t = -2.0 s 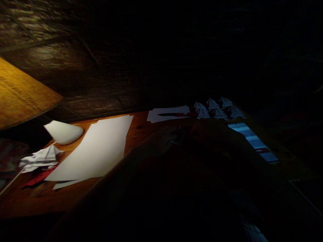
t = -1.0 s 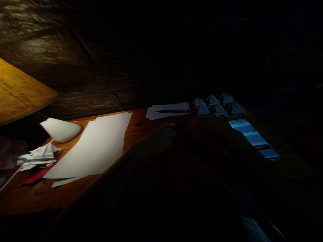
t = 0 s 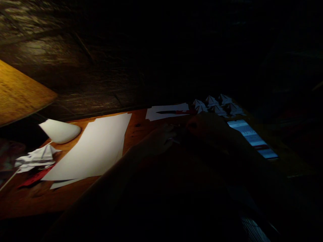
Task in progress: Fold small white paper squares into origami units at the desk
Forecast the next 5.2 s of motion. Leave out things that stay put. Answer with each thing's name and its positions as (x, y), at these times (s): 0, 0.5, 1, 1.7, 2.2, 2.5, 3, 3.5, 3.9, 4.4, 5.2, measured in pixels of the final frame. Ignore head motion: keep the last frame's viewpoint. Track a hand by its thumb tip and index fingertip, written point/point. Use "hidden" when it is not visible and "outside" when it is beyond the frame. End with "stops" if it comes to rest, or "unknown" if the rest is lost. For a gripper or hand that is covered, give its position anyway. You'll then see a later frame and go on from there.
small folded white origami paper: (175, 135) (176, 137) (173, 139) (173, 138) (174, 138) (174, 136) (170, 131) (171, 126) (171, 127) (171, 126) (168, 122)
left hand: (172, 141)/(178, 140) (175, 140)/(180, 140) (177, 140)/(178, 132) (177, 140)/(177, 132) (177, 140)/(177, 132) (175, 142)/(178, 128) (175, 135)/(167, 119) (177, 131)/(173, 125) (176, 130)/(173, 128) (178, 131)/(174, 127) (171, 123)/(169, 122)
right hand: (190, 127)/(186, 128) (186, 129)/(185, 128) (186, 128)/(186, 127) (188, 129)/(189, 129) (189, 130)/(188, 128) (186, 127)/(186, 127) (180, 127)/(180, 122) (178, 120)/(176, 118) (177, 123)/(178, 122) stops

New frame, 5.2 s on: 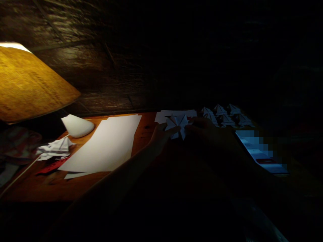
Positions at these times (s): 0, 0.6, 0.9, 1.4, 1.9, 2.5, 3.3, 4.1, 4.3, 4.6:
small folded white origami paper: (178, 126) (184, 138) (184, 141) stops
left hand: (181, 127)/(178, 126) (172, 124)/(171, 123) (181, 142)/(183, 141) (181, 145)/(184, 145) (182, 145)/(185, 146) (182, 145)/(186, 145) (181, 146)/(184, 146) (177, 149)/(183, 150) stops
right hand: (186, 126)/(188, 129) (189, 131)/(189, 132) (192, 132)/(192, 130) (191, 138)/(189, 140) (194, 139)/(188, 141) unknown

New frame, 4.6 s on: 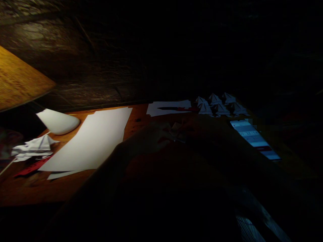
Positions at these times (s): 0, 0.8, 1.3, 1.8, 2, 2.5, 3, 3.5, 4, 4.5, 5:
left hand: (168, 141)/(176, 142) (170, 142)/(176, 138) (175, 137)/(177, 137) (176, 137)/(182, 136) (175, 137)/(183, 136) (175, 136)/(184, 136) (174, 137)/(181, 138) (174, 137)/(183, 138) (173, 137)/(184, 136) (172, 138)/(182, 137) (174, 138)/(179, 130)
right hand: (184, 133)/(176, 134) (188, 133)/(178, 135) (187, 131)/(180, 132) (186, 131)/(181, 132) (188, 130)/(180, 129) (188, 130)/(181, 131) (187, 130)/(183, 131) (191, 128)/(183, 129) (192, 127)/(184, 127) (190, 127)/(185, 127) (191, 127)/(183, 123)

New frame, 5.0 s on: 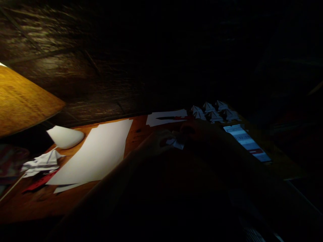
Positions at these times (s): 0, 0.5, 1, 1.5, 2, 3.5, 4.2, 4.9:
small folded white origami paper: (176, 141) (176, 137) (174, 133) (173, 138) (178, 146) (173, 145) stops
left hand: (172, 146)/(177, 138) (165, 130)/(167, 132) (172, 134)/(169, 130) (171, 137)/(168, 128) (167, 135)/(168, 130) (173, 145)/(176, 141) (173, 149)/(176, 145) (167, 144)/(175, 146)
right hand: (188, 134)/(181, 131) (182, 153)/(169, 127) (177, 132)/(175, 126) (179, 134)/(173, 126) (182, 138)/(186, 140) (179, 142)/(177, 141) (182, 145)/(179, 144) (176, 148)/(181, 146)

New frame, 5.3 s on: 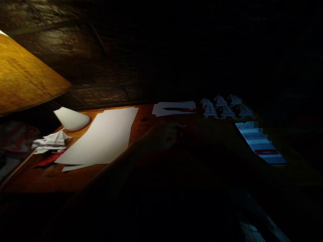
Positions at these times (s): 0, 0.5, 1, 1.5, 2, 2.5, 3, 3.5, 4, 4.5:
left hand: (176, 139)/(182, 139) (179, 139)/(183, 138) (180, 139)/(180, 139) (177, 138)/(178, 140) (176, 138)/(177, 139) (175, 138)/(178, 138) (173, 138)/(179, 138) (176, 138)/(180, 139) (171, 137)/(179, 142) (168, 138)/(179, 144)
right hand: (184, 141)/(190, 141) (188, 136)/(186, 137) (185, 135)/(185, 136) (189, 131)/(185, 132) (185, 133)/(183, 133) (183, 135)/(182, 133) (184, 133)/(186, 133) (186, 132)/(188, 131) (184, 132)/(186, 130) (187, 133)/(184, 133)

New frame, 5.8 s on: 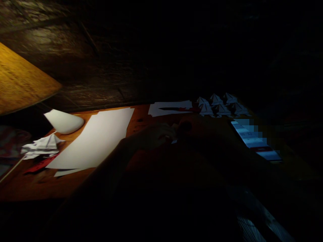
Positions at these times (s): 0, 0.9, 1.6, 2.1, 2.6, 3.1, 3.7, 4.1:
left hand: (165, 137)/(177, 141) (164, 137)/(174, 141) (175, 138)/(176, 136) stops

